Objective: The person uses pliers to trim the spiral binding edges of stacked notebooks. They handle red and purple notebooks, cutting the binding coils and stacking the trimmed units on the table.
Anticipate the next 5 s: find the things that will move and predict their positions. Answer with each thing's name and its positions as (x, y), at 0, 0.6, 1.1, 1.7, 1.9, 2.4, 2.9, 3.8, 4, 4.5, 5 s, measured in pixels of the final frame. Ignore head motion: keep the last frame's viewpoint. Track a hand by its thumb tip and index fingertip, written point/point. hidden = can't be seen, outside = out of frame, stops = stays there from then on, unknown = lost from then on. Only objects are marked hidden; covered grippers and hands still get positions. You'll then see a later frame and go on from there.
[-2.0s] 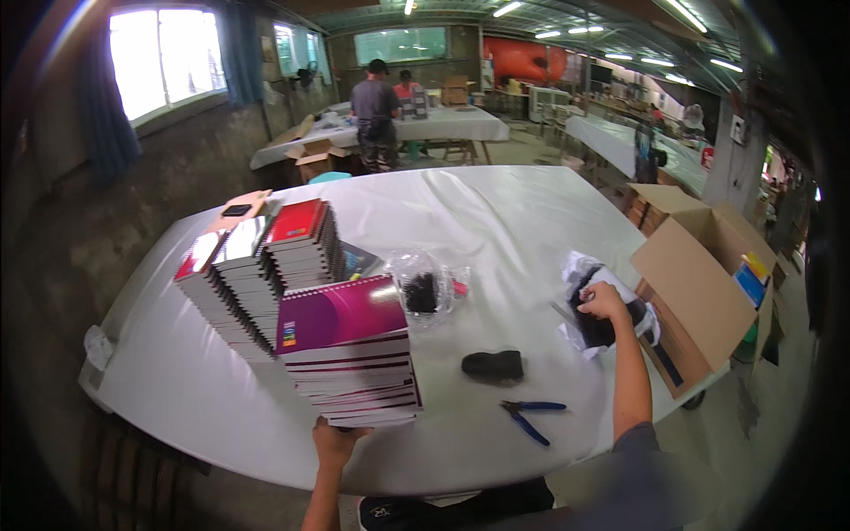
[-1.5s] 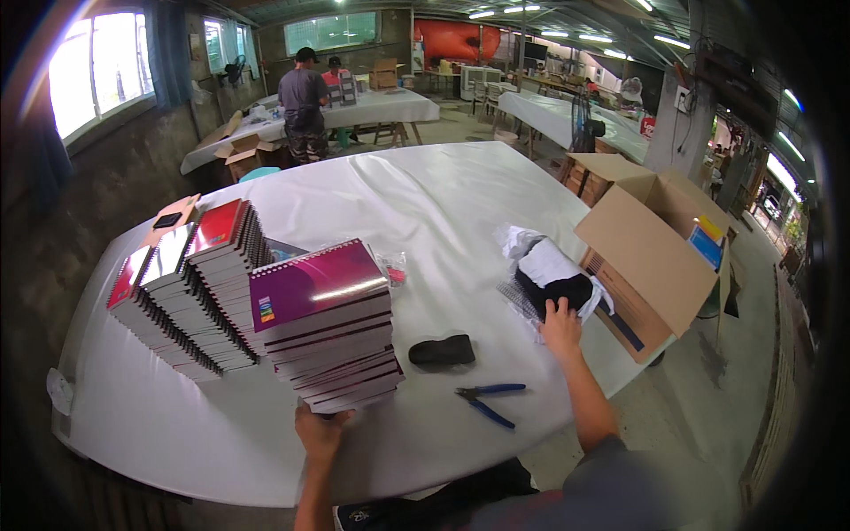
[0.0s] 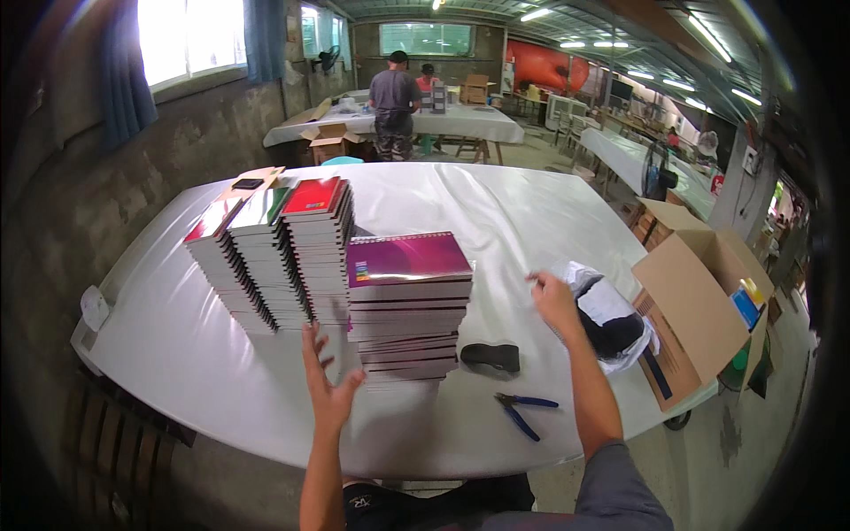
purple notebook: (406, 259) (411, 256) (490, 246) (424, 436) (431, 435) (430, 432) stops
black rubber pad: (490, 357) (490, 357) (490, 357) (490, 357) (490, 357) (490, 357) (490, 357) (483, 344) (527, 334) (479, 413) (482, 409)
black spiral binding coil: (535, 279) (490, 290) (541, 322) (475, 441) (489, 411) (504, 419) (497, 421) (499, 429) (495, 433) (500, 438) (479, 438)
left hand: (369, 376)/(313, 336) (370, 252)/(353, 219) (334, 283)/(308, 228) (444, 443)/(427, 424) (462, 435)/(431, 419) (469, 432)/(437, 422) (470, 426)/(440, 417) (462, 427)/(438, 413) (459, 433)/(433, 418) (457, 438)/(434, 425) (457, 435)/(428, 415)
right hand: (528, 294)/(526, 286) (427, 245)/(439, 246) (512, 266)/(536, 217) (461, 439)/(454, 408) (486, 424)/(481, 400) (477, 429)/(471, 419) (482, 429)/(474, 414) (500, 350)/(492, 333) (524, 356)/(517, 346) (491, 422)/(474, 414) (479, 416)/(464, 407)

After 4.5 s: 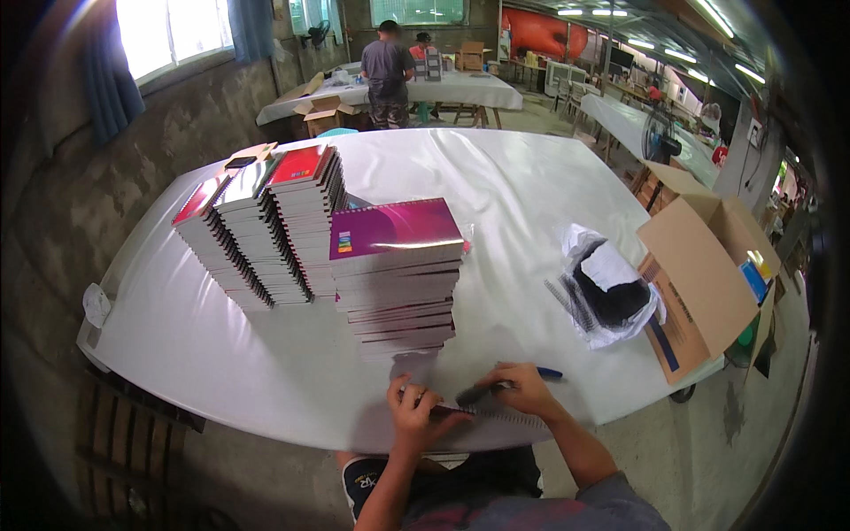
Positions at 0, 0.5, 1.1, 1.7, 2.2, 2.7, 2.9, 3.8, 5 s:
purple notebook: (440, 405) (435, 405) (453, 414) (449, 417) (446, 407) (440, 396) (436, 398) (297, 400) (280, 398)
purple notebook: (394, 227) (394, 227) (394, 227) (394, 227) (394, 227) (394, 227) (394, 227) (394, 227) (448, 235)
black rubber pad: (483, 390) (485, 385) (457, 384) (441, 406) (508, 328) stops
blue-handled pliers: (542, 374) (542, 374) (542, 374) (542, 374) (519, 380) (501, 426) (464, 433) (526, 374) (532, 375)
black spiral binding coil: (505, 417) (482, 416) (480, 412) (466, 420) (453, 394) (453, 389) (447, 391) (275, 392) (265, 390)
left hand: (461, 415)/(437, 403) (460, 413)/(430, 392) (462, 414)/(419, 387) (468, 427)/(418, 382) (431, 405)/(399, 390) (434, 413)/(392, 396) (429, 416)/(393, 402) (279, 410)/(257, 401) (298, 242)/(268, 210)
right hand: (496, 400)/(478, 390) (484, 393)/(468, 383) (473, 389)/(457, 378) (456, 400)/(439, 390) (533, 366)/(540, 335) (497, 439)/(499, 401) (468, 455)/(464, 423) (519, 382)/(523, 356) (498, 244)/(519, 155)

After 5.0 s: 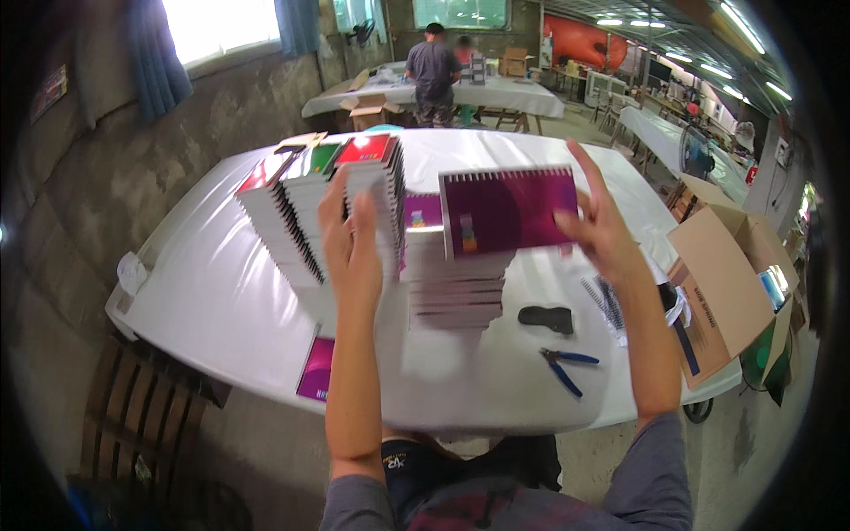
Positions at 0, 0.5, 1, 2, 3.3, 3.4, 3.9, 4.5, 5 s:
purple notebook: (510, 212) (478, 392) (473, 388) (472, 399) stops
black spiral binding coil: hidden hidden hidden (600, 295) (547, 393) (545, 389) (543, 390) (542, 394) (544, 399)
left hand: (378, 207)/(343, 181) (447, 395)/(446, 366) (512, 396)/(490, 373) (511, 400)/(484, 394) (508, 400)/(484, 393) (509, 400)/(484, 393) (509, 400)/(484, 392) (508, 402)/(486, 392) (501, 401)/(486, 390)
right hand: (548, 226)/(566, 154) (495, 401)/(503, 380) (505, 401)/(503, 386) (604, 311)/(607, 299) (524, 400)/(520, 388) (523, 399)/(519, 387) (522, 399)/(518, 387) (521, 401)/(516, 390) (506, 404)/(516, 392)

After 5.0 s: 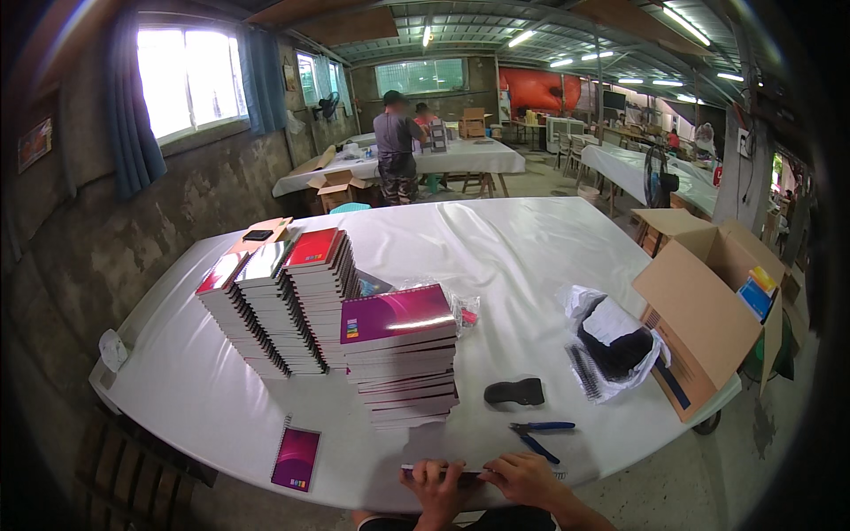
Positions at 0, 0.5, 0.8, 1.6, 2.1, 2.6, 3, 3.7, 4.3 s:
black rubber pad: (514, 392) (514, 392) (514, 392) (514, 392) (514, 392) (514, 392) (508, 389) (498, 457) (486, 483)
black spiral binding coil: (519, 473) (520, 469) (520, 468) (510, 472) (506, 472) (503, 474) (522, 480) (513, 484) (494, 485)
right hand: (480, 481)/(488, 469) (480, 481)/(483, 468) (479, 478)/(487, 470) (489, 482)/(490, 464) (480, 479)/(484, 466) (486, 478)/(485, 466) (524, 406)/(515, 385) (512, 462)/(497, 452) (502, 466)/(482, 457)

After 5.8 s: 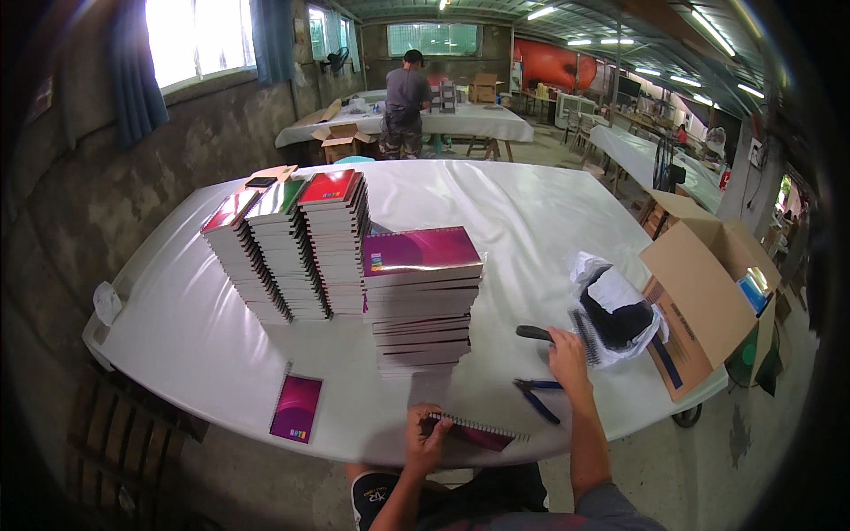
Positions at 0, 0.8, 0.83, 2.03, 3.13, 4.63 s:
purple notebook: (469, 434) (438, 410) (439, 409) (345, 475) (295, 415) (298, 412)
purple notebook: (421, 251) (421, 251) (421, 251) (421, 251) (421, 251) (443, 434)
blue-handled pliers: (537, 394) (471, 440) (471, 439) (540, 410) stops
black spiral binding coil: (481, 426) (450, 400) (451, 399) hidden (318, 419) (320, 419)
left hand: (452, 422)/(435, 413) (432, 424)/(421, 417) (432, 425)/(422, 419) (361, 430)/(363, 413) (301, 451)/(281, 424) (478, 439)/(451, 425)
right hand: (547, 353)/(547, 330) (471, 459)/(465, 434) (467, 460)/(462, 435) (362, 463)/(352, 410) (298, 411)/(296, 385) (540, 358)/(540, 338)

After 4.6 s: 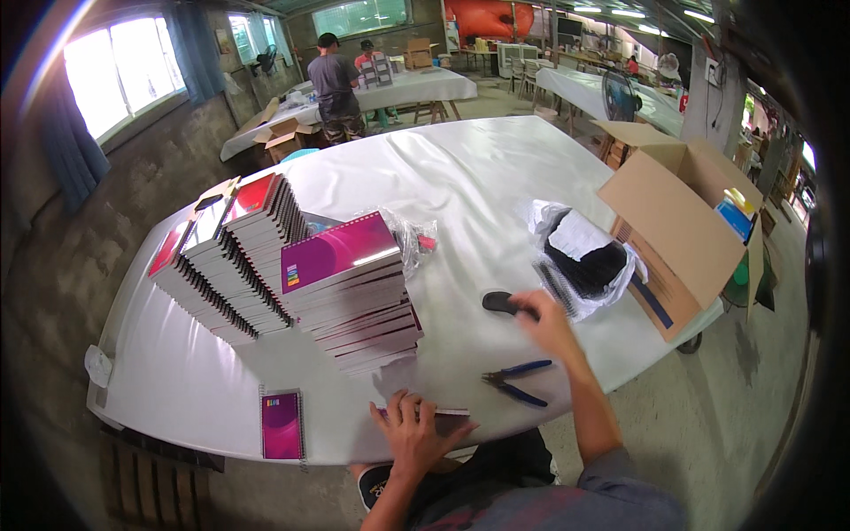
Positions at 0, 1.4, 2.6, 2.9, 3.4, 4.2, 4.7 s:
black rubber pad: (507, 304) (507, 304) (511, 300) (496, 363) (491, 400) (452, 386) (437, 386)
black spiral binding coil: hidden (491, 391) (504, 409) (503, 408) (503, 408) (477, 410) (459, 409)
left hand: (464, 419)/(433, 409) (466, 406)/(439, 403) (464, 413)/(433, 401) (466, 411)/(435, 402) (463, 416)/(437, 406) (454, 414)/(419, 398) (455, 411)/(396, 391)
right hand: (517, 323)/(514, 301) (486, 402)/(478, 391) (521, 316)/(508, 295) (500, 378)/(482, 364) (491, 400)/(469, 392) (470, 381)/(451, 373) (453, 394)/(429, 386)

